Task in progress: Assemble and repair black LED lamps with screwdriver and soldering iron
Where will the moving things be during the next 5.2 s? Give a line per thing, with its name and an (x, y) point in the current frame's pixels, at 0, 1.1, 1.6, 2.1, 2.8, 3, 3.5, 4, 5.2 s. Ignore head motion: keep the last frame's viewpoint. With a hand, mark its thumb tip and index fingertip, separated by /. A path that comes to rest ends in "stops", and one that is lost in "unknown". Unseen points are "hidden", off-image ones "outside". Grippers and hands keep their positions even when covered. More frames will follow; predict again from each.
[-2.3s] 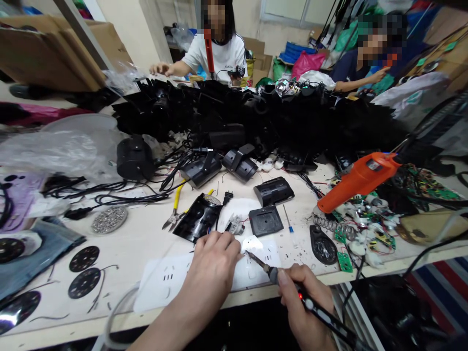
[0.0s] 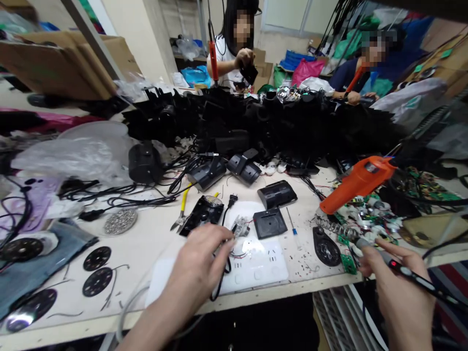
bundled black power cord with plug: (223, 263) (222, 260) (217, 260) (226, 258) (233, 262) (234, 261) (234, 261) (234, 259) (237, 257)
left hand: (230, 240)/(234, 242) (173, 240)/(171, 236) (153, 255)/(154, 252) (169, 255)/(170, 250) (157, 257)/(158, 254) (154, 257)/(155, 254) (156, 263)/(157, 258) (157, 262)/(159, 259) (165, 257)/(163, 256)
right hand: (361, 242)/(375, 242) (258, 219)/(248, 218) (245, 198)/(239, 203) (270, 254)/(274, 260) (274, 254)/(280, 270) (275, 254)/(281, 270) (279, 259)/(277, 260) (277, 262)/(273, 256) (282, 249)/(282, 255)

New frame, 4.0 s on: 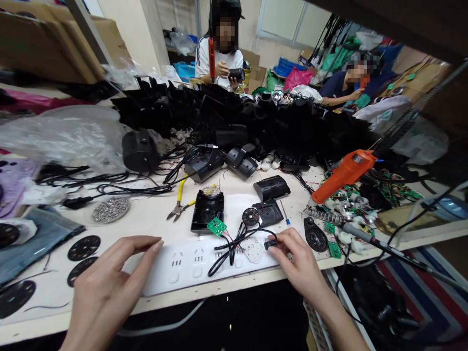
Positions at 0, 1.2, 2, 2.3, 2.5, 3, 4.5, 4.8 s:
bundled black power cord with plug: (233, 245) (240, 239) (224, 234) stops
left hand: (157, 246)/(157, 245) (164, 242)/(160, 243) (195, 219)/(198, 219) (208, 229)/(209, 213) (214, 233)/(216, 213) (222, 231)/(225, 209) (216, 229)/(215, 211) (216, 229)/(215, 211)
right hand: (273, 246)/(269, 242) (279, 234)/(277, 240) (257, 197)/(249, 196) (259, 215)/(251, 217) (248, 220)/(240, 224) (242, 227)/(235, 234) (286, 226)/(281, 229) (263, 218)/(254, 216)

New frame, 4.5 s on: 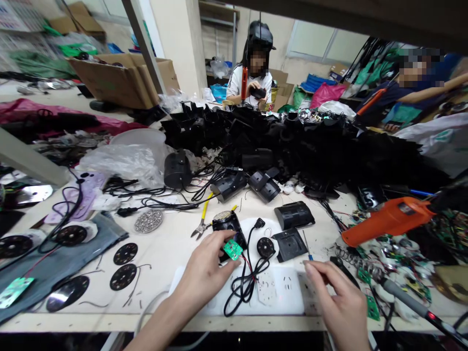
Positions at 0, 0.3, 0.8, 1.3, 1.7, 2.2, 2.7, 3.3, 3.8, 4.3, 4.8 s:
small green circuit board: (233, 250) (235, 250) (236, 247) (236, 244) (222, 252) (226, 248) (225, 252) (232, 289) (240, 341) (297, 282) (317, 256)
bundled black power cord with plug: (246, 281) (246, 281) (246, 281) (246, 281) (246, 281) (236, 274) (236, 282) (249, 311) (251, 329) (268, 289) (289, 186)
round white LED board: (266, 291) (266, 291) (266, 291) (266, 291) (266, 291) (266, 291) (246, 287) (263, 335) (287, 338) (337, 342) (356, 324)
right hand: (311, 269)/(305, 272) (286, 257)/(275, 253) unknown

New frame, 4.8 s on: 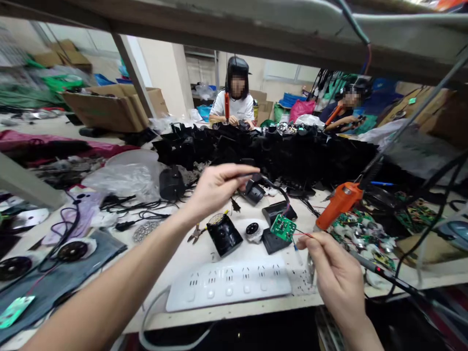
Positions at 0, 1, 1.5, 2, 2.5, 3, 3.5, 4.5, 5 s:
soldering iron with grey and black handle: (369, 265) (369, 265) (380, 269) (354, 309) (294, 294) (294, 297) (309, 293) (299, 294) (309, 285)
bundled black power cord with plug: (257, 178) (146, 267) stops
round white LED board: (311, 268) (255, 260) stops
left hand: (248, 178)/(258, 174) (230, 270)/(237, 259) (239, 262)/(245, 266) (242, 274)/(246, 277) (243, 275)/(246, 281) (242, 272)/(245, 276) (242, 272)/(244, 280) stops
right hand: (309, 242)/(300, 246) (278, 255)/(271, 255) (367, 255)/(366, 249) (326, 298)/(324, 295) (284, 286)/(278, 283) (284, 288)/(278, 288) (295, 282)/(290, 282) (285, 280)/(282, 288) (297, 272)/(294, 283)

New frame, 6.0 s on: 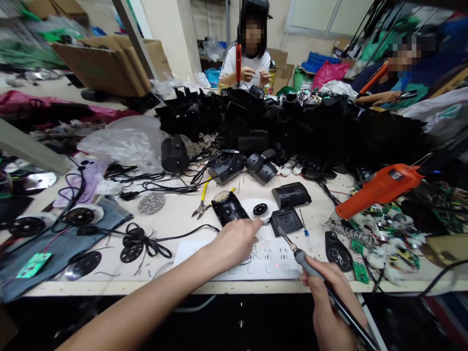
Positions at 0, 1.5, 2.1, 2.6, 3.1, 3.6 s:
soldering iron with grey and black handle: (320, 279) (289, 278) (279, 269) (271, 262) (269, 261) (265, 255)
left hand: (253, 237)/(260, 232) (228, 248)/(239, 247) (240, 265)/(251, 258) (231, 251)/(233, 253) (236, 246)/(235, 243) (232, 256)/(239, 241)
right hand: (310, 273)/(305, 260) (273, 262)/(268, 251) (258, 246)/(258, 235) (257, 242)/(253, 232) (255, 242)/(251, 232) (252, 243)/(249, 233)

